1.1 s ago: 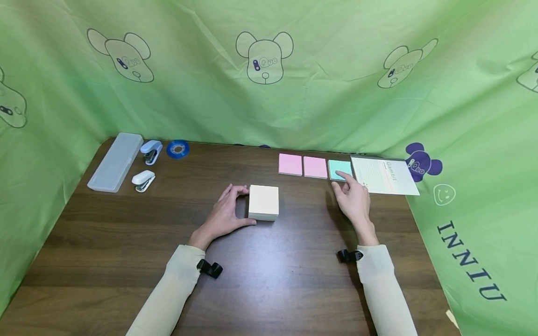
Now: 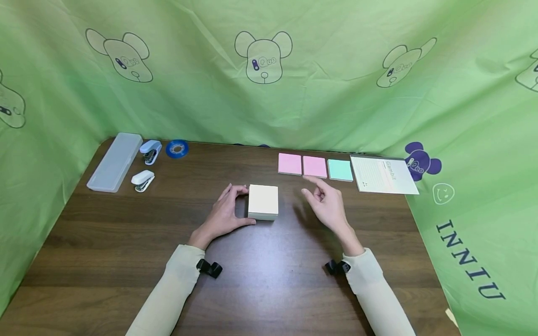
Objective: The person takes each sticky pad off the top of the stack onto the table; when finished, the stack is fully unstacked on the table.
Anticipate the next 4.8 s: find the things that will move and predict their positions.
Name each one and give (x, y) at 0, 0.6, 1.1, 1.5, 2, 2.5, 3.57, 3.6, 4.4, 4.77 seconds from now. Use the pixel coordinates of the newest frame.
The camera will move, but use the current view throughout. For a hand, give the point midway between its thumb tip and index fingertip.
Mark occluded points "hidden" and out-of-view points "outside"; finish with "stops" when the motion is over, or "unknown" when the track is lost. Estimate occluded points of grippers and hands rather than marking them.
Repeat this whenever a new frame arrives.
pale yellow sticky pad: (263, 200) (263, 200) (263, 200) (263, 199) (263, 199) (263, 199) (274, 197) (275, 197) (295, 188) (298, 187)
right hand: (308, 185) (289, 192) (274, 198) (270, 198) (267, 200) (266, 203) (277, 200) (277, 200) (299, 190) (301, 189)

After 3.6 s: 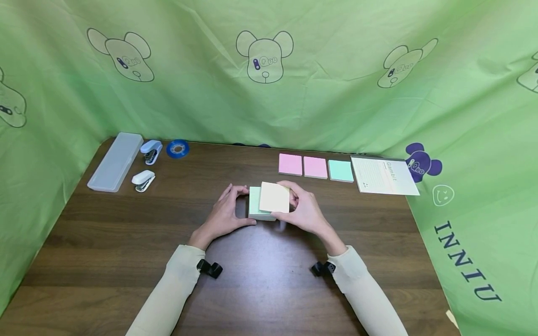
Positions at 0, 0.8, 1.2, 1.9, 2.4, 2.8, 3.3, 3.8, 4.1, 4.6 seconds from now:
pale yellow sticky pad: (275, 198) (295, 189) (298, 187) (294, 191) stops
right hand: (277, 200) (299, 191) (302, 190) (297, 192) stops

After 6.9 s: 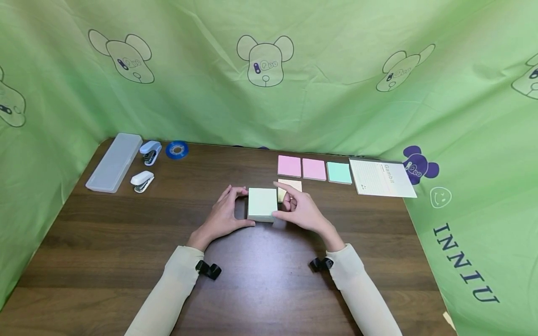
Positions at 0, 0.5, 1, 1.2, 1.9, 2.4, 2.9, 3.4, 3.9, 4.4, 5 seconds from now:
pale green sticky pad: (262, 203) (264, 203) (267, 203) (267, 203) (269, 204) (273, 204) (274, 203) (280, 201) (288, 200) (296, 199) (311, 195)
right hand: (276, 200) (272, 205) (276, 207) (275, 205) (275, 206) (280, 206) (280, 206) (286, 204) (295, 202) (303, 202) (318, 197)

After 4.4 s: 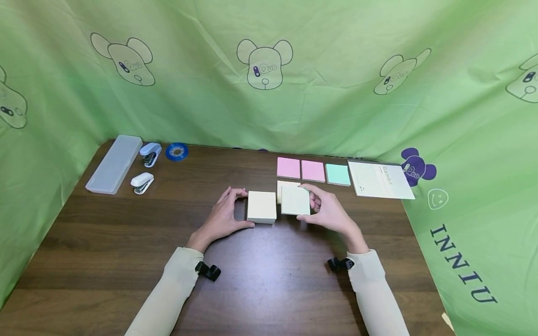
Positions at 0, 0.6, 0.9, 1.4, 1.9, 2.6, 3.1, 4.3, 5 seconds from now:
pale green sticky pad: (295, 201) (310, 196) (314, 197) (318, 198) (317, 198) stops
right hand: (303, 203) (317, 199) (321, 199) (326, 200) stops

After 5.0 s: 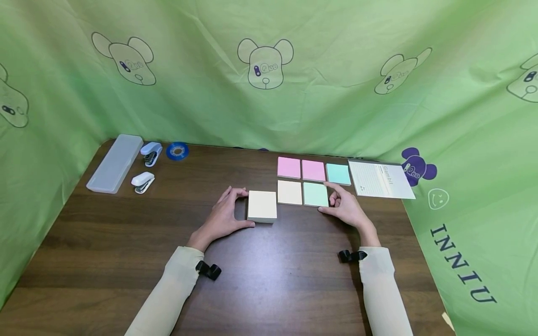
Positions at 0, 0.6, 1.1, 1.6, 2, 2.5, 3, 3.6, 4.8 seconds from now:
pale yellow sticky pad: (262, 205) (262, 205) (262, 205) (262, 205) (262, 205) (263, 205) (267, 206) (268, 206) (277, 206)
right hand: (326, 196) (324, 193) (311, 193) (294, 197) (282, 203) (275, 207) (278, 209) (274, 207) (284, 209)

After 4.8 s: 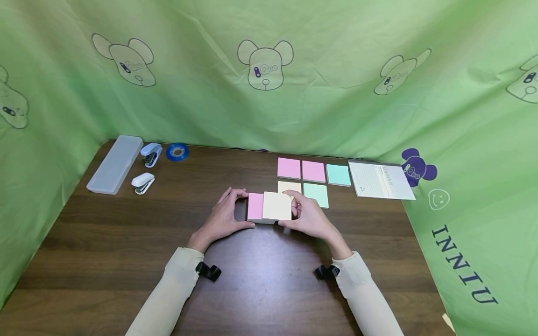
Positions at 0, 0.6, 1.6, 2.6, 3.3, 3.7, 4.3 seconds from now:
pale yellow sticky pad: (277, 206) (296, 202) (330, 199) (346, 203) (344, 201) stops
right hand: (284, 210) (303, 205) (338, 202) (355, 206) (354, 205) (353, 203) (351, 201)

